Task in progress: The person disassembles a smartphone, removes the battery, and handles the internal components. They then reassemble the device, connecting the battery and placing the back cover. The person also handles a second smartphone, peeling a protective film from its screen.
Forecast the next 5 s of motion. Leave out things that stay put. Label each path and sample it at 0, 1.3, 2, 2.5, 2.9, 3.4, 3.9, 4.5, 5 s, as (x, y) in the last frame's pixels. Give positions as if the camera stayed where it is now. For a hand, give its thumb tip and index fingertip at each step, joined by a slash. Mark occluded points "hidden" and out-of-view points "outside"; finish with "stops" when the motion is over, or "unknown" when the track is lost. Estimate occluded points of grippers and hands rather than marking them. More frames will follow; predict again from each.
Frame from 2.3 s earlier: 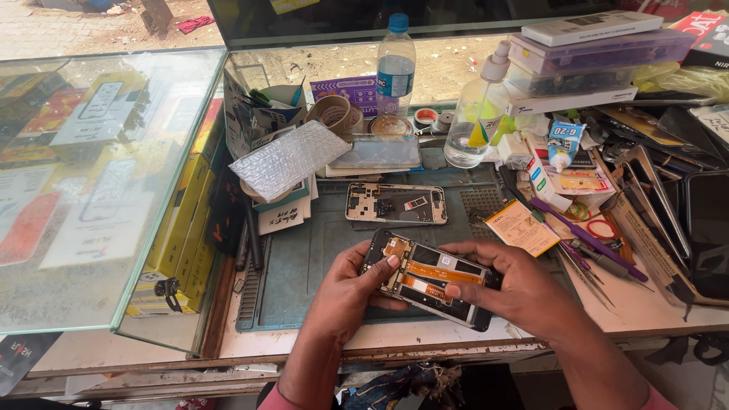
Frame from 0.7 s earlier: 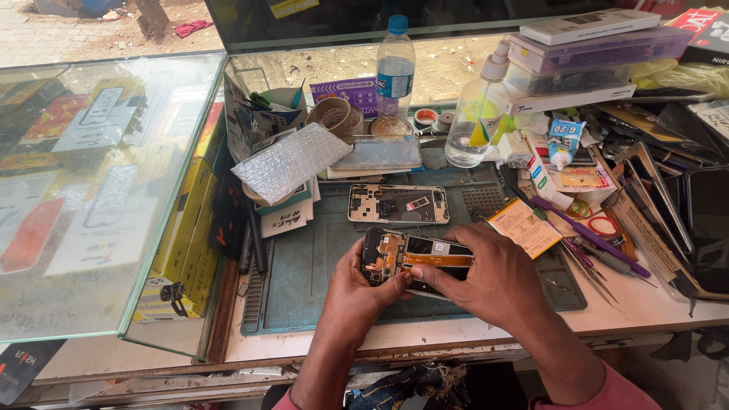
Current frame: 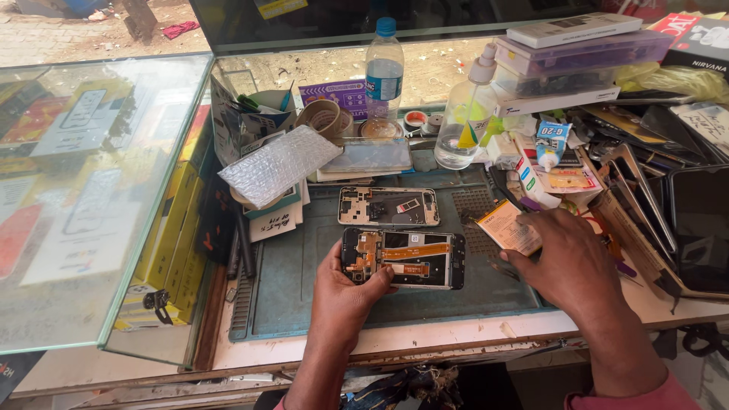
black Oppo smartphone: (403, 260) (405, 265) (408, 267) (411, 273) (418, 279) (413, 259) (411, 254) (418, 264) (424, 274)
phone battery with yellow edge: (510, 229) (424, 267) (426, 270) (429, 276) (435, 283) (427, 268) (425, 267) (427, 278) (431, 292)
left hand: (389, 268)/(378, 243) (396, 267)/(382, 243) (397, 270)/(384, 245) (400, 278)/(387, 248) (406, 281)/(396, 254) (403, 267)/(400, 249) (397, 258)/(401, 245) (409, 266)/(410, 250) (420, 276)/(420, 262)
right hand: (506, 254)/(527, 219) (435, 301)/(424, 263) (447, 289)/(434, 247) (455, 264)/(444, 251) (456, 270)/(442, 262) (459, 261)/(443, 248) (462, 266)/(444, 254) (445, 245)/(435, 225) (437, 243)/(429, 234)

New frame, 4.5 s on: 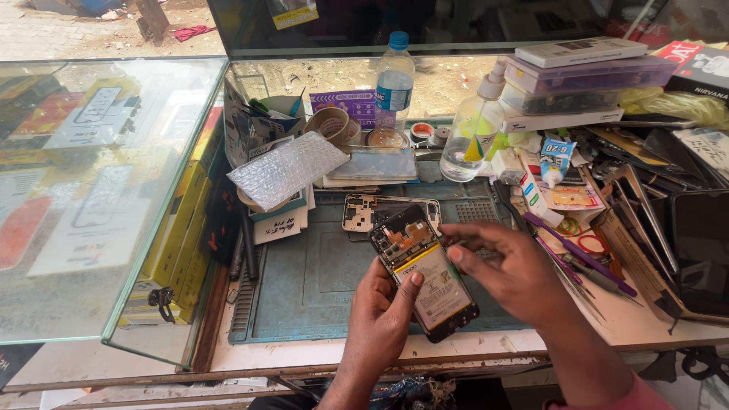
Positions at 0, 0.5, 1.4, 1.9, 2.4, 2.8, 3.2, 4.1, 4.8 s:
black Oppo smartphone: (425, 273) (431, 284) (431, 287) (432, 286) (431, 284) (432, 285) (433, 285) (432, 270) (428, 291)
phone battery with yellow edge: (434, 288) (439, 302) (439, 305) (441, 302) (439, 302) (440, 302) (442, 302) (444, 286) (444, 303)
left hand: (416, 275)/(417, 260) (427, 286)/(427, 272) (427, 287)/(426, 274) (428, 287)/(429, 277) (427, 286)/(428, 275) (427, 287)/(429, 277) (429, 286)/(430, 276) (420, 287)/(415, 247) (423, 304)/(423, 234)
right hand: (453, 255)/(443, 235) (444, 254)/(436, 244) (436, 256)/(434, 251) (442, 262)/(433, 246) (440, 260)/(426, 236) (441, 261)/(426, 237) (441, 260)/(429, 238) (439, 334)/(447, 262) (453, 359)/(435, 282)

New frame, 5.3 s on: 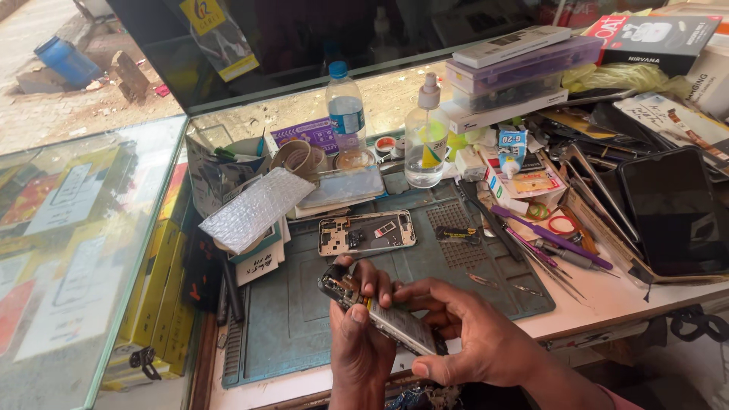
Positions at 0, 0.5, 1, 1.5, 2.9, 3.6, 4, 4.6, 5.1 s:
black Oppo smartphone: (382, 312) (386, 306) (388, 309) (386, 296) stops
left hand: (359, 310)/(349, 258) (376, 287)/(357, 244) (367, 288)/(359, 247) (378, 273)/(350, 238) (401, 277)/(364, 238) (404, 278)/(367, 237) stops
right hand: (421, 369)/(396, 303) (428, 352)/(408, 313) (428, 352)/(409, 310) (426, 344)/(408, 304) (414, 301)/(409, 298) (416, 301)/(412, 298) (417, 304)/(413, 300) stops

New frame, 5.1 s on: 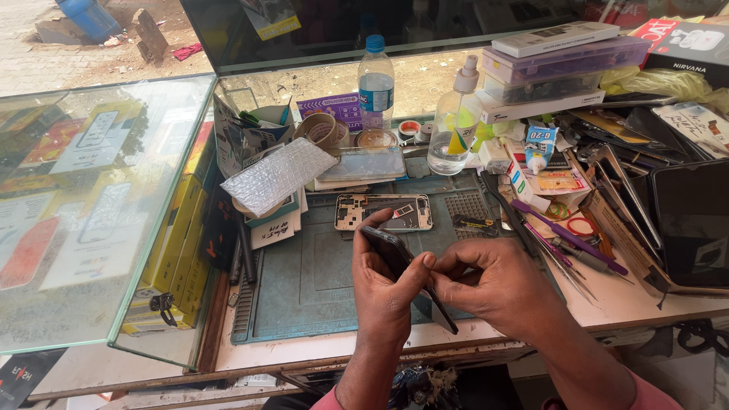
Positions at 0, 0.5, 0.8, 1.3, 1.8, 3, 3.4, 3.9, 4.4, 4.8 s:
black Oppo smartphone: (407, 272) (407, 272) (408, 272) (408, 272) (408, 272) (419, 252) (429, 248) (475, 235) (418, 259) (378, 282)
bubble wrap pouch: (279, 177) (279, 177) (279, 177) (279, 177) (279, 177) (279, 177) (279, 171) (356, 192) (381, 293) (382, 295)
left hand: (429, 257)/(391, 212) (430, 256)/(392, 212) (430, 257)/(392, 213) (431, 256)/(392, 211) (430, 256)/(392, 211) (370, 234)/(369, 209) (294, 210)/(265, 171) (308, 226)/(312, 206) (351, 321)/(341, 282) (349, 323)/(306, 256)
right hand: (435, 282)/(434, 281) (434, 281)/(433, 282) (434, 281)/(436, 285) (435, 281)/(434, 284) (436, 281)/(436, 284) (450, 276)/(438, 257) (458, 273)/(445, 255) (503, 262)/(490, 243) (451, 270)/(439, 255) (410, 282)/(398, 277)

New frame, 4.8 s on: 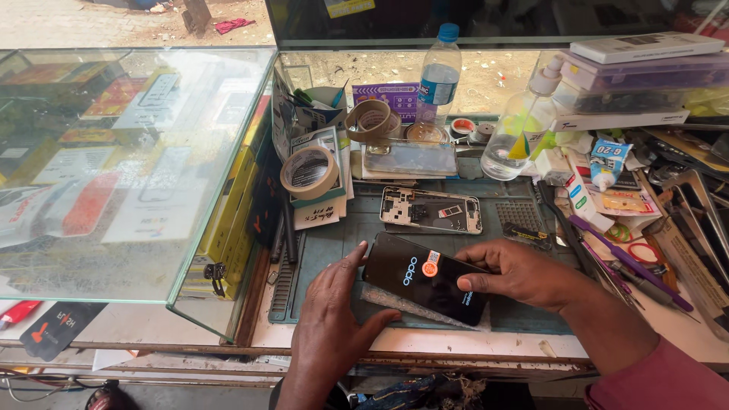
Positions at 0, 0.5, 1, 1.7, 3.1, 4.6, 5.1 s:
black Oppo smartphone: (426, 279) (426, 281) (426, 280) (443, 258) stops
left hand: (397, 317)/(361, 242) (398, 313)/(363, 245) (396, 312)/(365, 246) (395, 309)/(365, 247) (396, 302)/(370, 248) (374, 286)/(363, 237) (330, 114)/(333, 96)
right hand: (461, 284)/(445, 276) (461, 286)/(446, 272) (453, 290)/(449, 261) (542, 281)/(549, 274) (534, 263)/(531, 240) (448, 189)/(451, 184) (425, 167)/(430, 166)

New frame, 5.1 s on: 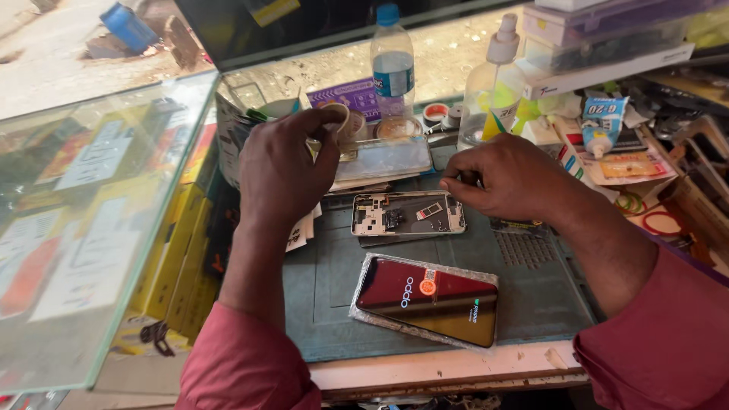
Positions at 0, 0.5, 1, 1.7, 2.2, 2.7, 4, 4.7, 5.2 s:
phone back housing frame: (408, 214) (408, 214) (408, 214) (458, 223) (457, 224) (456, 225) (463, 226) (463, 229) (467, 231)
small black camera cover: (394, 219) (394, 219) (394, 219) (394, 219) (394, 219) (394, 219) hidden (470, 206) (475, 197)
left hand: (338, 132)/(342, 112) (387, 184)/(383, 166) (399, 167)/(405, 158) (417, 189)/(411, 176) (421, 206)/(421, 189) (419, 213)/(425, 195) (448, 234)/(445, 221) (464, 228)/(468, 205) (476, 223)/(475, 198)
right hand: (446, 188)/(454, 187) (446, 204)/(450, 201) (483, 215)/(484, 197) (489, 263)/(470, 196) (484, 265)/(468, 194) (484, 268)/(468, 196) (477, 242)/(467, 212) (477, 236)/(474, 212) (484, 210)/(481, 216)

